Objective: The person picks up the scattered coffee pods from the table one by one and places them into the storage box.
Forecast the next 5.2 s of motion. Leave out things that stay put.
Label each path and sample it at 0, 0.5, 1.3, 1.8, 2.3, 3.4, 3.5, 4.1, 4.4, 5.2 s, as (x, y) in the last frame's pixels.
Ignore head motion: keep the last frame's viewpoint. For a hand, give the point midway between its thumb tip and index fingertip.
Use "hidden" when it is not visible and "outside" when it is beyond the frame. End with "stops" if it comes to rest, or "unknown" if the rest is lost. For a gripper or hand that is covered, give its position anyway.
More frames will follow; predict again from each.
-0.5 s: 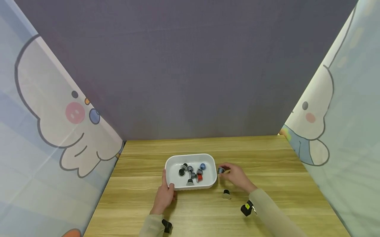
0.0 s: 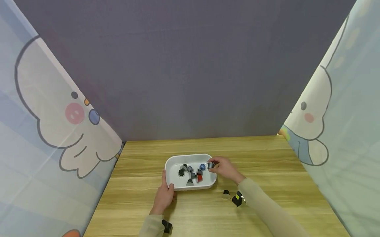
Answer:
dark blue and silver coffee pod: (211, 165) (203, 160) (195, 165) stops
black and silver coffee pod: (226, 194) (226, 194) (226, 194) (226, 194) (226, 194) (226, 194) (226, 194) (226, 193) (226, 193) (224, 181)
right hand: (209, 169) (200, 165) (195, 159) (206, 161) (221, 176) (225, 197) (226, 197) (226, 197) (227, 196) (225, 184)

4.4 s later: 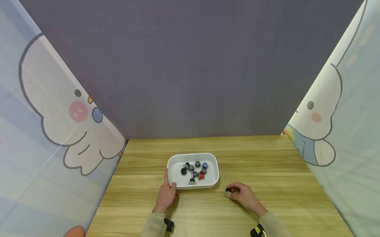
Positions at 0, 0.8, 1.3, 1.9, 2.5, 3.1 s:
black and silver coffee pod: (228, 192) (227, 180) (219, 173) (203, 168) (189, 166) (186, 176)
right hand: (229, 195) (227, 183) (218, 175) (203, 170) (188, 167) (192, 166)

